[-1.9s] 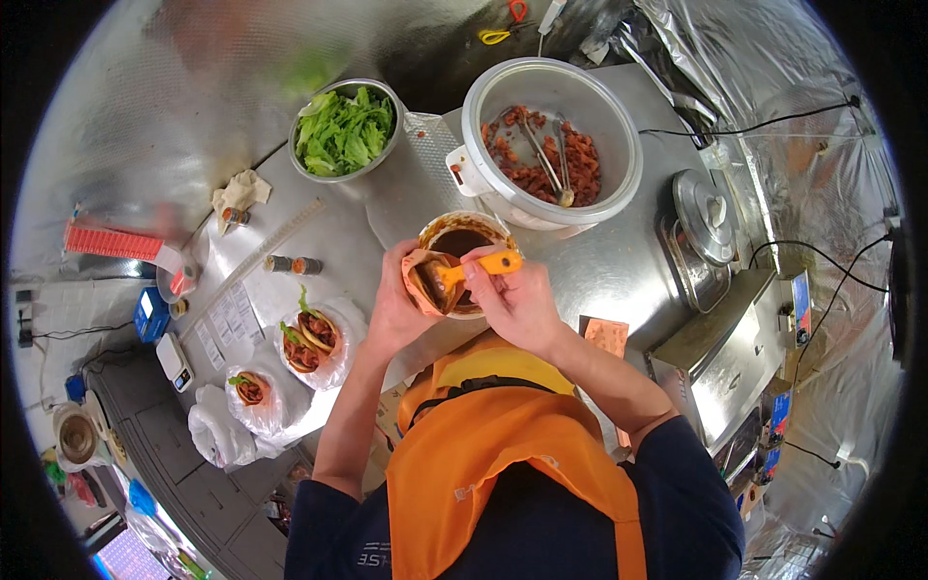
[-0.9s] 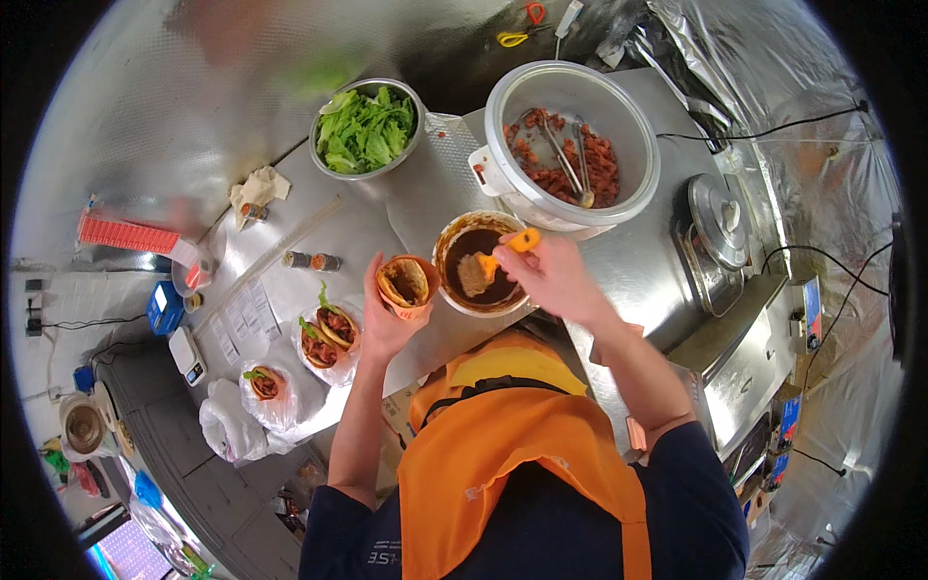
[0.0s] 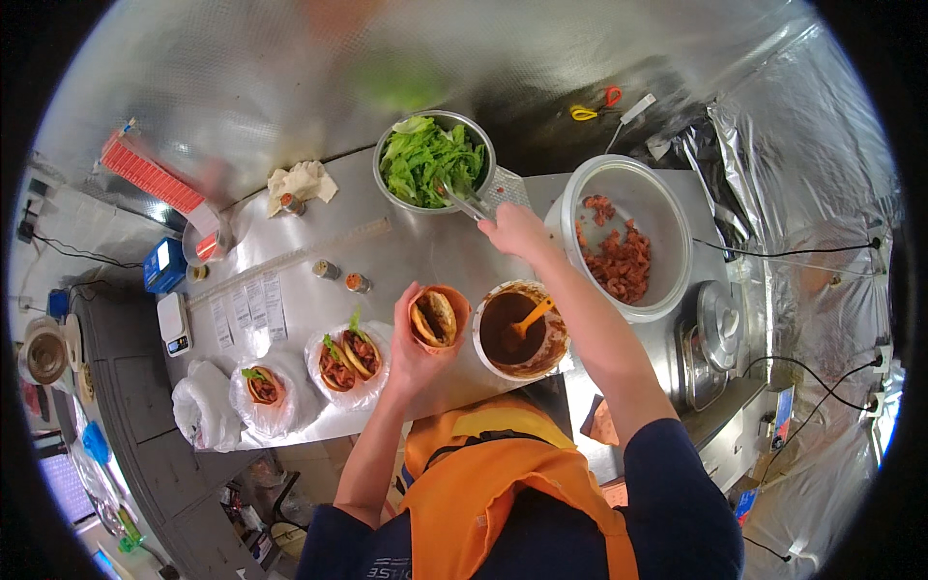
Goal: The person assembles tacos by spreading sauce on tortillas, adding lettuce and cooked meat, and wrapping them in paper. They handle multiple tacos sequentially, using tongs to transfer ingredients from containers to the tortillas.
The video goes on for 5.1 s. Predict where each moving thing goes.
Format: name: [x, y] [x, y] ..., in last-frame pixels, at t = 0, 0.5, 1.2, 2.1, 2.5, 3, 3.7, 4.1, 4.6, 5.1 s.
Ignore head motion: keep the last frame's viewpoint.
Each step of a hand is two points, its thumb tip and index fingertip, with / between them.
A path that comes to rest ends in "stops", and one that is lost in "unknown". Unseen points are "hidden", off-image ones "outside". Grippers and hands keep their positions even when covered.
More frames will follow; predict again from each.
taco in orange paper wrapper: [436, 319] [420, 240] [499, 254] [546, 256] [598, 227] [619, 226] [541, 178] [560, 197] [603, 209] [566, 199]
metal tongs: [471, 207] [482, 220] [671, 260] [610, 252] [702, 259] [705, 277] [614, 228] [638, 253] [715, 277] [606, 241]
lettuce leaf: hidden [423, 175] [505, 234] [547, 234] [604, 204] [635, 192] [546, 142] [564, 161] [611, 178] [571, 162]
left hand: [461, 340]/[414, 285] [448, 262]/[389, 220] [511, 276]/[482, 214] [563, 291]/[532, 218] [605, 257]/[588, 191] [625, 255]/[617, 188] [559, 219]/[536, 148] [584, 235]/[558, 173] [612, 235]/[591, 171] [587, 231]/[552, 163]
right hand: [481, 224]/[501, 229] [524, 276]/[527, 270] [683, 299]/[688, 286] [613, 277]/[625, 279] [711, 311]/[714, 321] [704, 330]/[715, 324] [609, 246]/[620, 250] [640, 283]/[652, 289] [717, 316]/[722, 318] [617, 266]/[620, 269]

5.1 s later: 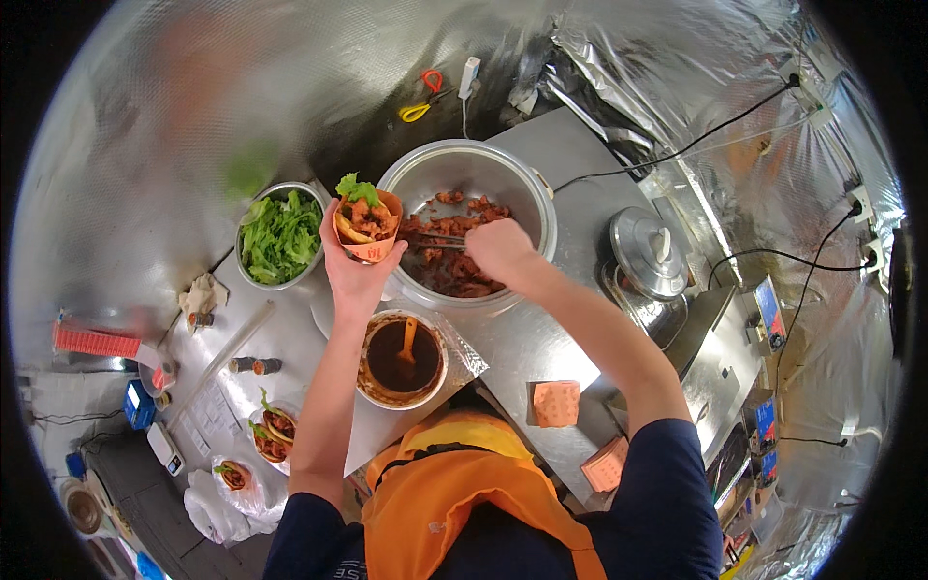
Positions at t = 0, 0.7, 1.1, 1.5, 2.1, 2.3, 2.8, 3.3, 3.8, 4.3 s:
taco in orange paper wrapper: [367, 226] [440, 228] [442, 227] [439, 224] [450, 216] [445, 216] [418, 205] [389, 190] [413, 207] [429, 219]
metal tongs: [439, 241] [514, 255] [501, 256] [518, 248] [547, 221] [534, 219] [532, 219] [462, 263] [525, 214] [480, 235]
lettuce leaf: [355, 190] [445, 188] [437, 190] [438, 185] [447, 178] [442, 179] [412, 172] [380, 156] [407, 174] [429, 182]
left hand: [403, 245]/[339, 201] [469, 252]/[420, 188] [466, 250]/[419, 186] [465, 247]/[423, 188] [480, 243]/[434, 182] [474, 243]/[430, 184] [448, 232]/[401, 180] [425, 217]/[370, 162] [430, 230]/[389, 176] [456, 238]/[410, 182]
right hand: [479, 253]/[486, 254] [564, 304]/[570, 302] [554, 300]/[573, 289] [579, 292]/[598, 280] [597, 272]/[612, 258] [590, 267]/[606, 257] [584, 268]/[597, 274] [497, 275]/[513, 275] [588, 261]/[587, 262] [534, 273]/[552, 266]

